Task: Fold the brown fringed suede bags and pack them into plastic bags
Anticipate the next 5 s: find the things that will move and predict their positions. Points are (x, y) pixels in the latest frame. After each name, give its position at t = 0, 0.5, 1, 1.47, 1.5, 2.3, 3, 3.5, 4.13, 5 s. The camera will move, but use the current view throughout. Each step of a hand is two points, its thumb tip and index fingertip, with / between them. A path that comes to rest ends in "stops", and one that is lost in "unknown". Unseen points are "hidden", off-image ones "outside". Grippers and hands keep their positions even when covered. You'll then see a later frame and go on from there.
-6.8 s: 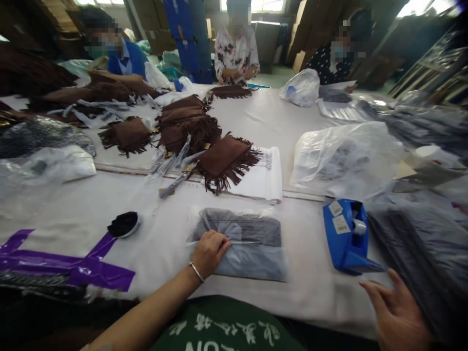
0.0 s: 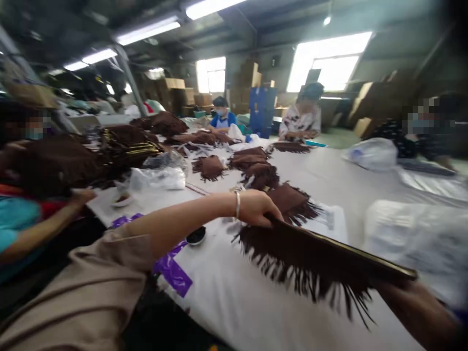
brown fringed suede bag: (322, 261) (303, 302) (305, 298) (307, 307) (309, 308) (316, 317) (315, 315) (315, 314) (312, 316) (246, 279)
left hand: (272, 230)/(283, 229) (250, 305)/(261, 300) (258, 274)/(266, 265) (230, 288)/(230, 291) (229, 288)/(230, 289) (232, 290)/(228, 290) (223, 301)/(218, 304) (260, 285)/(262, 291) (232, 260)/(238, 260) (254, 331)/(255, 344)

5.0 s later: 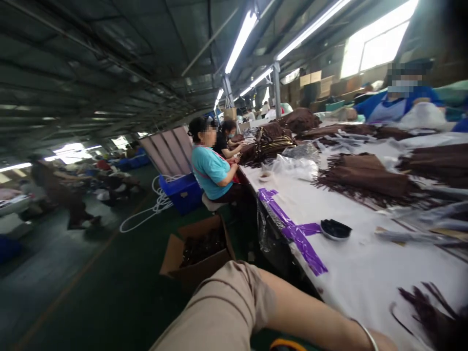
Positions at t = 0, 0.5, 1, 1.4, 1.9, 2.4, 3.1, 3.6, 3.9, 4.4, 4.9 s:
brown fringed suede bag: (437, 324) outside outside outside outside outside outside outside outside outside outside

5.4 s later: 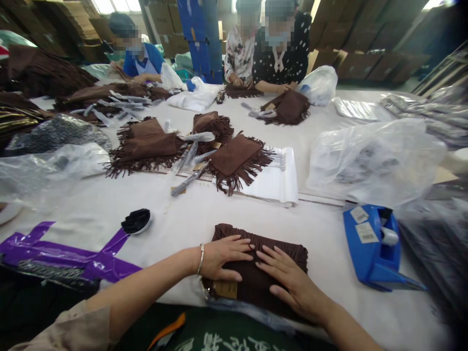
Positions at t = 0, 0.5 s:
left hand: (241, 284)/(257, 262) (236, 309)/(249, 292)
right hand: (272, 293)/(258, 268) (251, 262)/(242, 244)

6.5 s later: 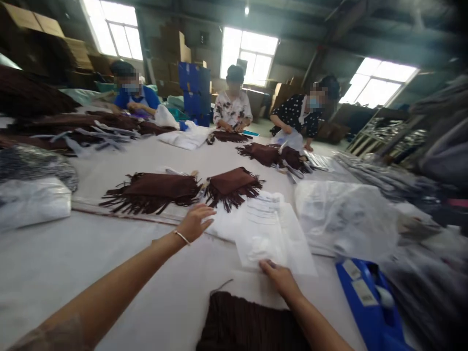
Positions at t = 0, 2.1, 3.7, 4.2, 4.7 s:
brown fringed suede bag: (252, 327) (252, 327) outside outside outside
translucent printed plastic bag: (271, 234) (288, 277) (270, 339) outside outside
left hand: (214, 221)/(218, 214) (257, 256)/(257, 269) outside outside outside
right hand: (264, 264)/(262, 271) (344, 344)/(324, 316) outside unknown

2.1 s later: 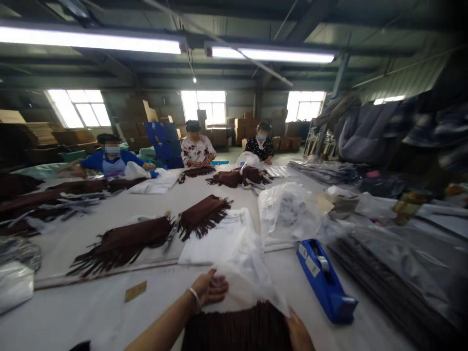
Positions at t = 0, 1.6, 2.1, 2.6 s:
brown fringed suede bag: (235, 331) outside outside (283, 338)
translucent printed plastic bag: (245, 273) (237, 332) outside outside
left hand: (221, 265)/(225, 278) outside outside (155, 340)/(167, 347)
right hand: (280, 305)/(275, 293) outside unknown

